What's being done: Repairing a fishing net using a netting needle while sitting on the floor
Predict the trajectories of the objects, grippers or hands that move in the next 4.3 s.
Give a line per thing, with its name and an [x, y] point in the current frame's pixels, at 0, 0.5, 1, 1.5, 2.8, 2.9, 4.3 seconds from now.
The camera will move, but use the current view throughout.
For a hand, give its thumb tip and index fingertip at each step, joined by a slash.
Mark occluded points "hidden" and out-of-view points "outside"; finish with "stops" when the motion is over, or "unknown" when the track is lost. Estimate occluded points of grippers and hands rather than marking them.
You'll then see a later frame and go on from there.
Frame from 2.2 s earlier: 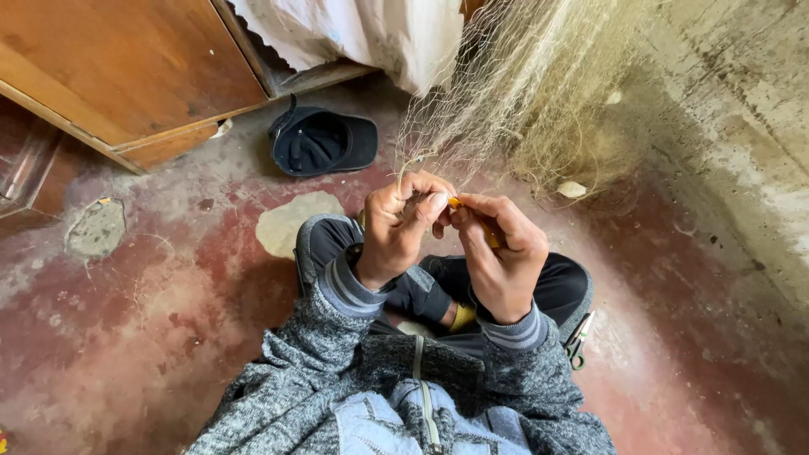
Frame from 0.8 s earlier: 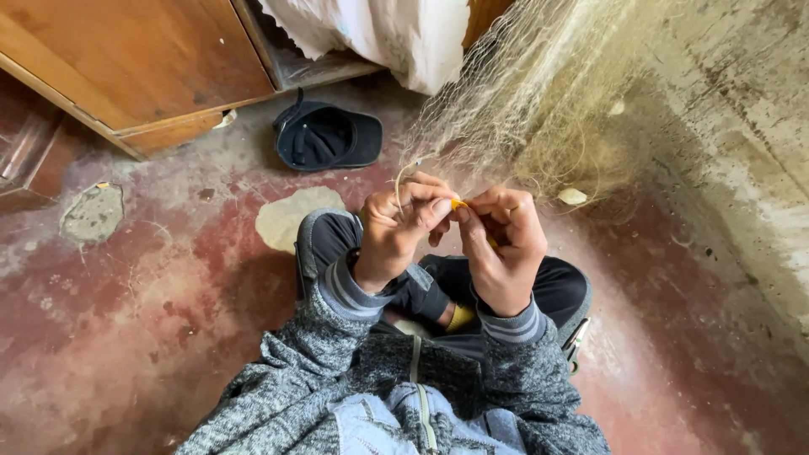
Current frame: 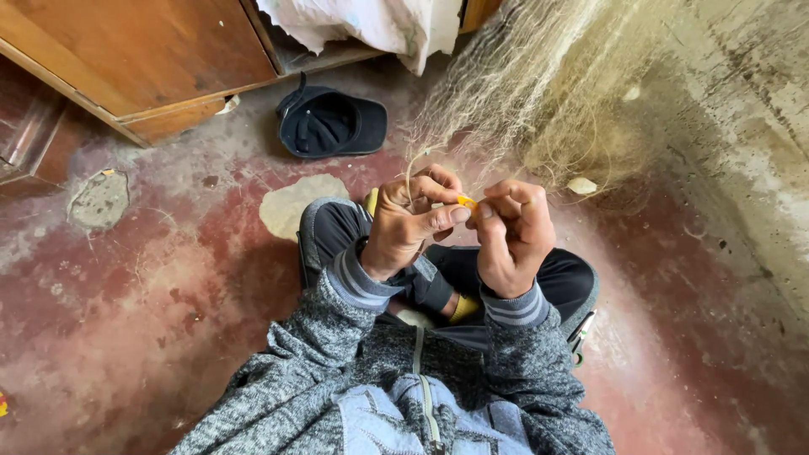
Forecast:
yellow netting needle: [473, 207] [480, 215] [495, 207] [478, 127] [482, 133] [482, 134] [472, 119]
pale fishing net: [544, 78] [539, 79] [546, 73] outside outside outside [551, 16]
left hand: [466, 213]/[461, 203] [459, 212]/[454, 198] [456, 187]/[459, 178] [471, 121]/[478, 105] [471, 120]/[477, 102] [471, 122]/[478, 106] [476, 144]/[478, 129]
right hand: [488, 201]/[490, 192] [477, 207]/[487, 201] [479, 189]/[482, 187] [495, 119]/[499, 113] [486, 111]/[499, 103] [486, 113]/[499, 104] [472, 115]/[478, 91]

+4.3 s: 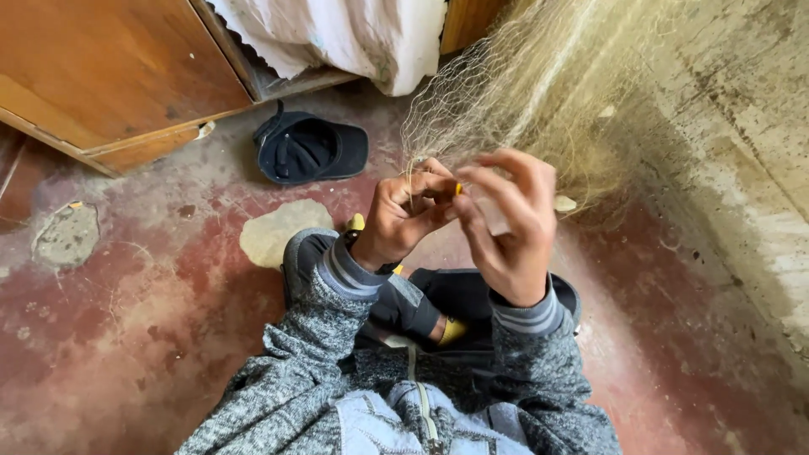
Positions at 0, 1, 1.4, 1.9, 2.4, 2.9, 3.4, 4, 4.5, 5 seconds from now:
yellow netting needle: [458, 191] [531, 230] [513, 266] [489, 251] [468, 252] [454, 264] [440, 270] [427, 276] [425, 284] [434, 263]
pale fishing net: [531, 91] [507, 107] [498, 119] [500, 126] [498, 130] [500, 136] [502, 139] [516, 146] stops
left hand: [461, 209]/[463, 193] [399, 214]/[401, 224] [392, 226]/[400, 226] [397, 235]/[404, 240] [402, 234]/[406, 240] [404, 238]/[409, 244] [417, 244]/[424, 250] [416, 251]/[428, 256] [406, 267]/[413, 267] [415, 274]/[419, 279]
right hand: [458, 194]/[462, 171] [556, 217]/[556, 214] [545, 257]/[537, 250] [513, 247]/[516, 234] [476, 237]/[484, 213] [458, 249]/[473, 224] [443, 254]/[460, 230] [430, 261]/[460, 213] [428, 268]/[471, 208] [444, 247]/[473, 206]

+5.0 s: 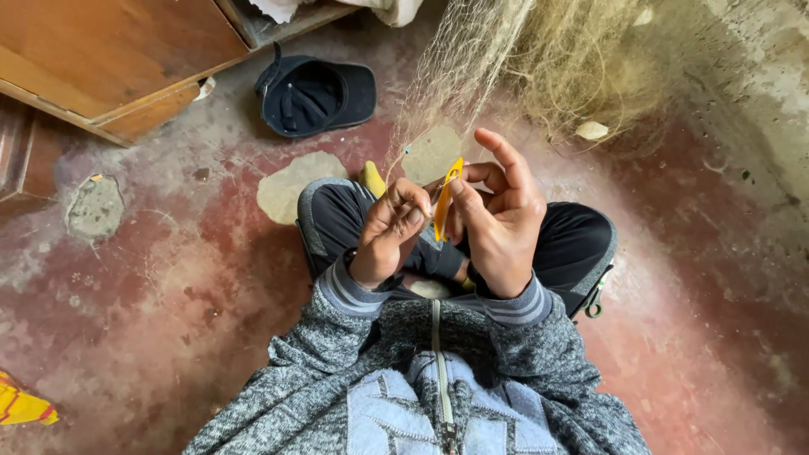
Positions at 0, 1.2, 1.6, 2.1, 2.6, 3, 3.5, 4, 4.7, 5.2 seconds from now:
yellow netting needle: [445, 200] [473, 244] [480, 245] [498, 250] [511, 255] [511, 253] [505, 255] [533, 229] [473, 254] [487, 227]
pale fishing net: [533, 51] [527, 57] [525, 62] [528, 74] [536, 76] [544, 79] [539, 57] [535, 62] [530, 64] [526, 63]
left hand: [425, 213]/[430, 218] [386, 197]/[395, 199] [400, 197]/[405, 198] [388, 208]/[390, 227] [445, 189]/[451, 185] [448, 206]/[451, 217] [438, 217]/[440, 224] [439, 213]/[442, 219] [426, 211]/[419, 242] [418, 206]/[401, 240]
right hand: [455, 181]/[485, 131] [508, 209]/[504, 213] [496, 216]/[489, 212] [510, 218]/[505, 215] [522, 224]/[520, 222] [523, 223]/[518, 221] [517, 225]/[512, 224] [542, 215]/[532, 201] [478, 252]/[467, 252] [495, 211]/[481, 213]

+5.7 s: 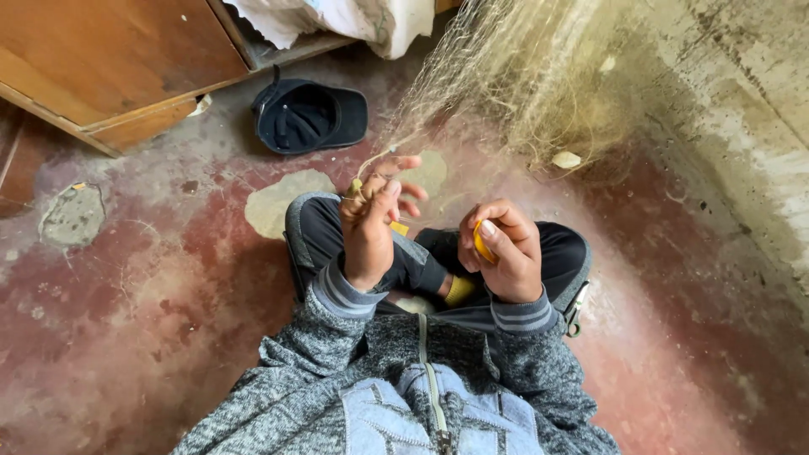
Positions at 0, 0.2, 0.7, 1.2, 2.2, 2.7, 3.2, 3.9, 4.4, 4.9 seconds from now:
yellow netting needle: [482, 243] [480, 246] [483, 248] [486, 249] [487, 256] [498, 220] [441, 195] [441, 220] [452, 234] [398, 275]
pale fishing net: [518, 70] [514, 72] [515, 75] [512, 71] [513, 77] [506, 78] [504, 80] [504, 85] [508, 97] [505, 98]
left hand: [391, 182]/[387, 221] [382, 189]/[378, 224] [387, 194]/[382, 225] [378, 185]/[376, 220] [394, 193]/[387, 231] [397, 183]/[390, 221] [395, 185]/[386, 223] [392, 185]/[382, 220] [387, 198]/[380, 234] [387, 188]/[385, 219]
right hand: [483, 228]/[473, 226] [480, 229]/[471, 227] [485, 233]/[476, 230] [489, 230]/[480, 228] [487, 239]/[481, 238] [506, 218]/[500, 213] [450, 189]/[437, 190] [443, 216]/[436, 215] [422, 262]/[428, 267] [365, 315]/[351, 315]

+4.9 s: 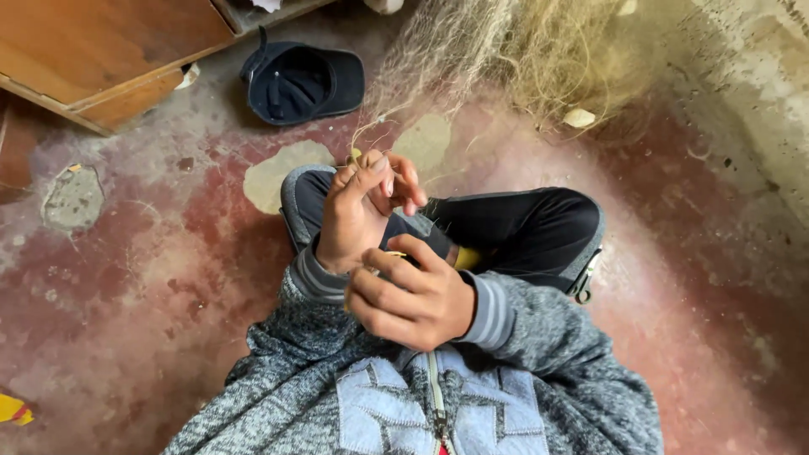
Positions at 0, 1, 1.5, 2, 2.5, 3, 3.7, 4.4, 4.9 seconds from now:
yellow netting needle: [396, 255] [408, 251] [399, 243] [395, 243] [394, 234] [391, 232] [338, 178] [404, 151] [419, 150]
pale fishing net: [512, 48] [516, 49] [500, 70] [479, 57] [490, 57] [480, 52] [499, 21] [486, 20] [491, 20]
left hand: [381, 160]/[381, 194] [393, 160]/[400, 188] [352, 129]/[367, 159] [340, 115]/[359, 144] [348, 100]/[374, 129] [337, 105]/[363, 132] [349, 110]/[377, 136] [342, 99]/[373, 131] [343, 102]/[375, 133]
right hand: [360, 300]/[347, 300] [402, 247]/[394, 245] [385, 234]/[374, 226] [388, 231]/[375, 226] [382, 224]/[373, 217] [385, 223]/[372, 216] [343, 179]/[334, 173] [407, 148]/[408, 118] [421, 144]/[419, 138]

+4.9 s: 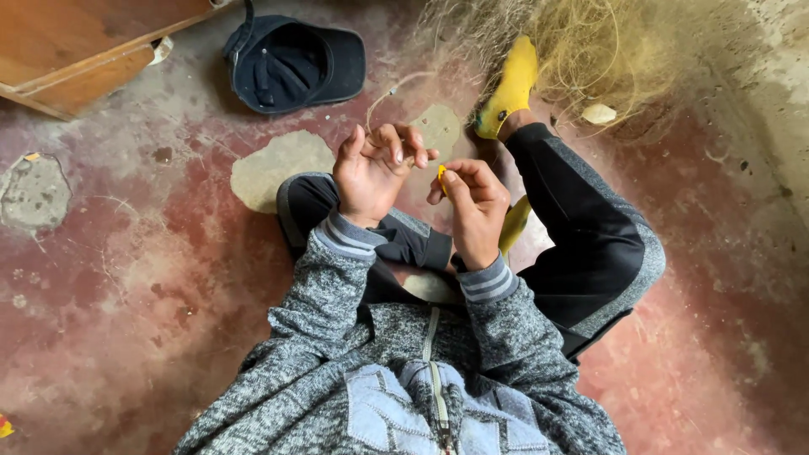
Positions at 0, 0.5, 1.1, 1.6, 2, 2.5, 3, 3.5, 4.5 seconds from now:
yellow netting needle: [442, 179] [453, 198] [469, 205] [478, 188] [476, 202] [477, 211] [441, 244] [453, 297] [480, 189]
pale fishing net: [544, 38] [553, 47] [563, 55] [560, 56] [555, 51] [546, 45] [546, 51] [538, 50] [529, 58]
left hand: [357, 125]/[395, 161] [360, 125]/[402, 161] [365, 127]/[422, 165] [362, 139]/[425, 178] [363, 135]/[420, 174] [363, 132]/[416, 176] [372, 122]/[409, 171] [372, 121]/[408, 170] [370, 121]/[400, 173]
right hand: [446, 174]/[443, 165] [464, 175]/[457, 172] [479, 189]/[491, 171] [478, 182]/[488, 176] [458, 188]/[458, 177] [457, 241]/[448, 235] [430, 285]/[429, 288] [449, 285]/[443, 278] [457, 188]/[457, 183]

